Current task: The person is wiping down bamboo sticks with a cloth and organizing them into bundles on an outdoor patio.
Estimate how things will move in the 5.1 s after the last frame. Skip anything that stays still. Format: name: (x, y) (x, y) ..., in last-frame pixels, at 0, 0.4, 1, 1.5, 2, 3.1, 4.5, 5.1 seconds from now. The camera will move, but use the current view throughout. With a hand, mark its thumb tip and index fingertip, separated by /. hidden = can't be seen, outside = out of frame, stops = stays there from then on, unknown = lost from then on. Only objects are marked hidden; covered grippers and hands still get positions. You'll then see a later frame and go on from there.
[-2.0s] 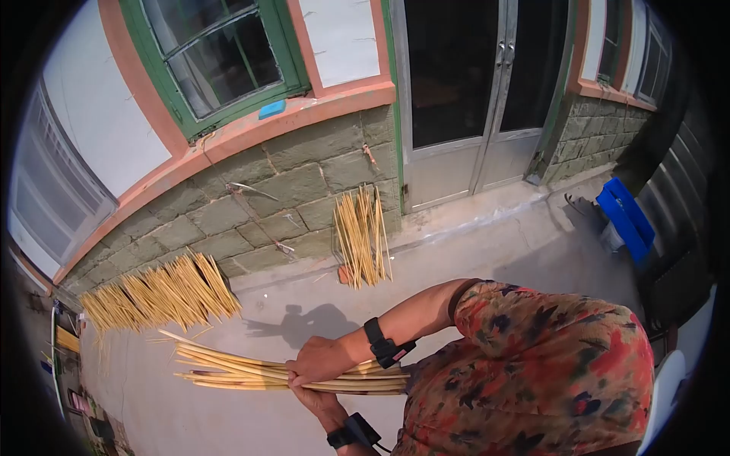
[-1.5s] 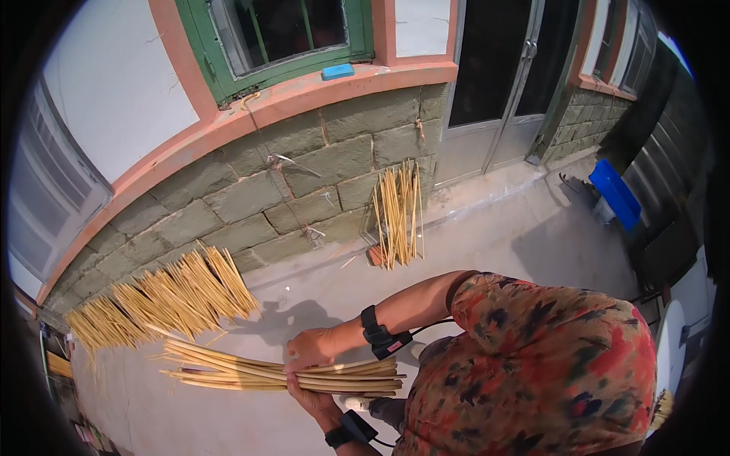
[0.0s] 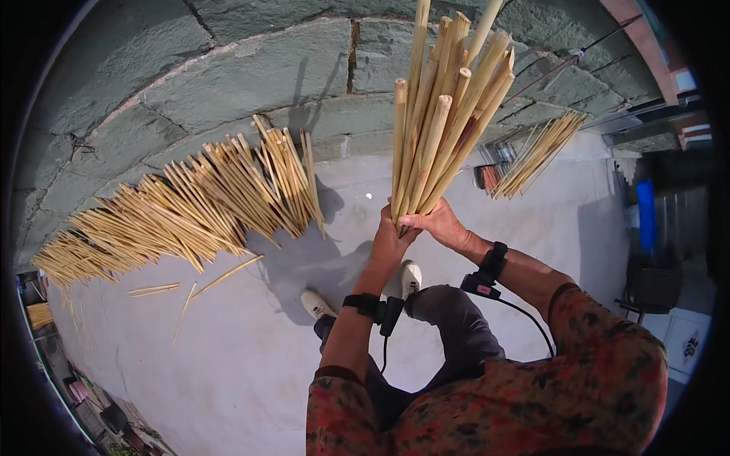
bundle of thick bamboo sticks: (431, 154) (374, 162) (356, 166) (347, 165) (338, 171) (341, 168) (338, 172) (340, 166)
left hand: (420, 230)/(397, 206) (369, 204)/(356, 185) (355, 204)/(348, 188) (359, 196)/(357, 188) (344, 198)/(343, 187) (347, 203)/(347, 192) (338, 180)/(336, 172) (328, 179)/(326, 169)
right hand: (402, 220)/(398, 197) (353, 196)/(354, 186) (346, 195)/(345, 185) (355, 189)/(353, 176) (342, 191)/(342, 175) (355, 195)/(354, 180) (348, 180)/(347, 168) (354, 178)/(354, 162)

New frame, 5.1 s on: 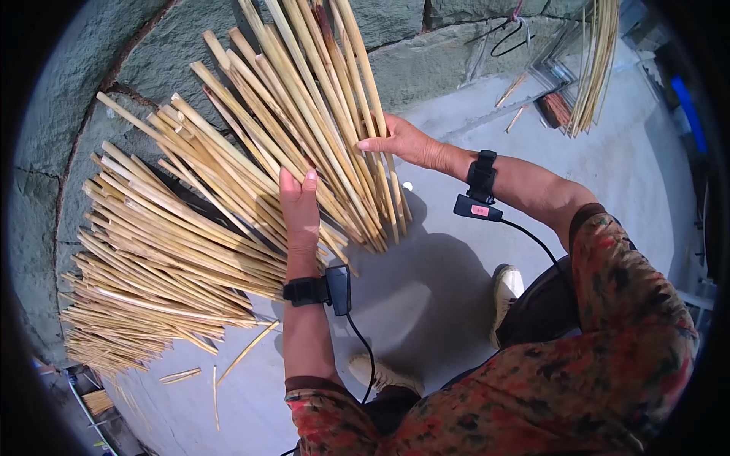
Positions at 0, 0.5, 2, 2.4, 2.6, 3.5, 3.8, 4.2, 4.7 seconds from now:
bundle of thick bamboo sticks: (323, 131) (325, 122) (328, 106) (328, 106) (328, 106) (328, 106) (328, 106) (328, 106) hidden
bundle of thin bamboo sticks: (594, 68) (594, 68) (594, 68) (594, 68) (594, 68) (594, 68) (583, 44) (597, 56) (686, 114)
left hand: (312, 167)/(302, 150) (317, 178)/(282, 158) (578, 266)/(573, 240) (638, 176)/(610, 154) (639, 141)/(609, 125) (599, 75)/(584, 59) (606, 78)/(594, 64) (627, 75)/(612, 72) unknown
right hand: (360, 143)/(351, 118) (368, 143)/(361, 108) (591, 287)/(583, 278) (665, 249)/(655, 248) (683, 222)/(672, 222) (636, 75)/(623, 79) (622, 63)/(605, 64) (619, 70)/(614, 67) unknown

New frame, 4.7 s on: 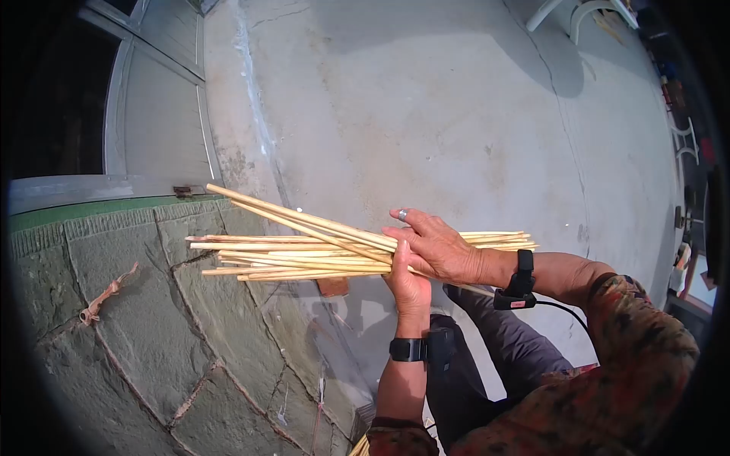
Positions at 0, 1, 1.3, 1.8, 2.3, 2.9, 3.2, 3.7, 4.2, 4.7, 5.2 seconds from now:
bundle of thin bamboo sticks: (359, 251) hidden hidden hidden hidden hidden hidden hidden outside outside outside

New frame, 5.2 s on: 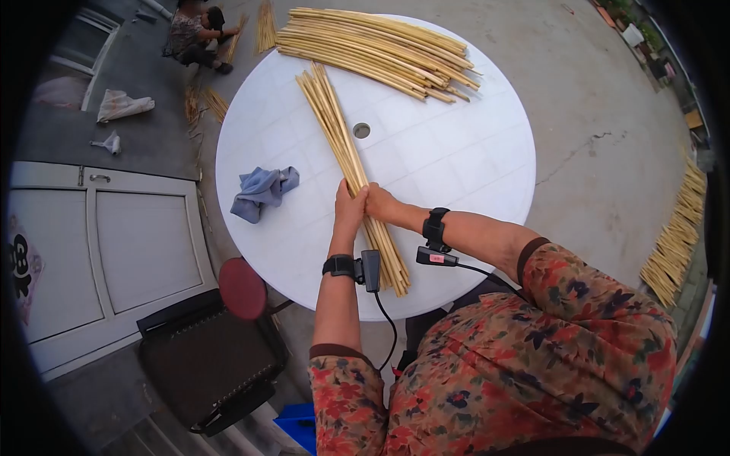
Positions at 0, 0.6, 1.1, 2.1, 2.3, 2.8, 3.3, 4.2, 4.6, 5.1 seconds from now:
bundle of thin bamboo sticks: (356, 179) (344, 180) (337, 180) (330, 185) (330, 185) (330, 185) (330, 185) hidden hidden hidden
left hand: (363, 184)/(354, 176) (350, 203)/(320, 189) (342, 203)/(331, 197) (331, 214)/(314, 203) (333, 222)/(318, 210) (386, 235)/(385, 222) (551, 253)/(551, 247) (580, 227)/(577, 224) (600, 228)/(597, 226) (607, 180)/(602, 179)
right hand: (355, 199)/(359, 195) (364, 215)/(373, 195) (335, 196)/(348, 184) (392, 205)/(387, 194) (425, 227)/(419, 217) (506, 284)/(502, 274) (564, 321)/(566, 314) (564, 340)/(561, 339) (563, 332)/(561, 332) (625, 283)/(624, 282)

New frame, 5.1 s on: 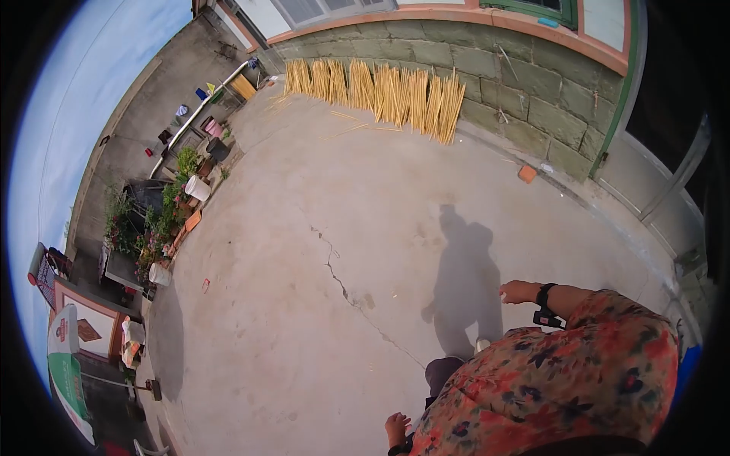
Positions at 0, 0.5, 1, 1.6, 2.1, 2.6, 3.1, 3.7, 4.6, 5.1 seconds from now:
left hand: (401, 408)/(402, 407) (331, 342)/(333, 342) (293, 257)/(296, 258) (262, 250)/(265, 253) (247, 180)/(249, 182) (242, 208)/(244, 209) (229, 151)/(231, 153) (234, 162)/(234, 163) (234, 115)/(236, 117) (232, 114)/(233, 115)
right hand: (504, 297)/(500, 288) (444, 251)/(444, 244) (395, 217)/(399, 214) (324, 165)/(328, 164) (303, 155)/(308, 154) (270, 132)/(273, 131) (270, 132)/(274, 132) (260, 110)/(262, 111) (263, 88)/(265, 88) (256, 92)/(258, 92)

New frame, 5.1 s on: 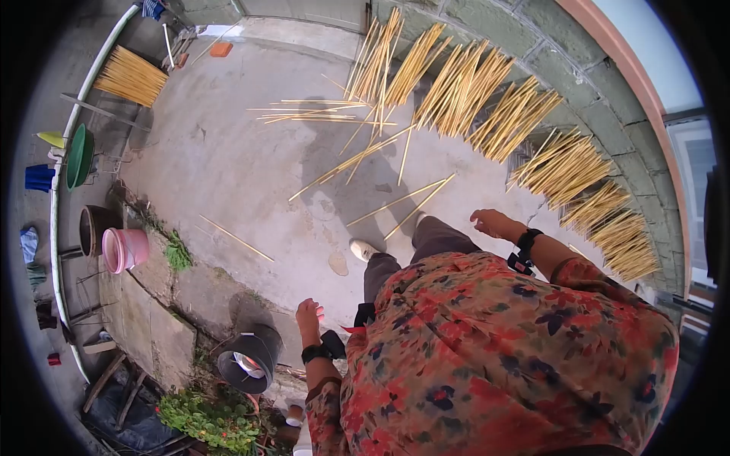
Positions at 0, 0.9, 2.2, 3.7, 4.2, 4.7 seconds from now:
single thin bamboo stick: (236, 237) (236, 237) (236, 237) (241, 195) (277, 107) (308, 102)
small bunch of loose bamboo sticks: hidden (373, 159) (373, 159) (373, 159) (373, 159) (380, 177)
left hand: (313, 292)/(313, 287) (285, 275)/(286, 275) (253, 226)/(254, 229) (258, 210)/(257, 209) (305, 124)/(306, 125) (335, 129)/(336, 127)
right hand: (480, 223)/(477, 215) (431, 166)/(426, 159) (424, 151)/(420, 146) (402, 157)/(390, 146) (384, 151)/(376, 139) (385, 171)/(376, 161)

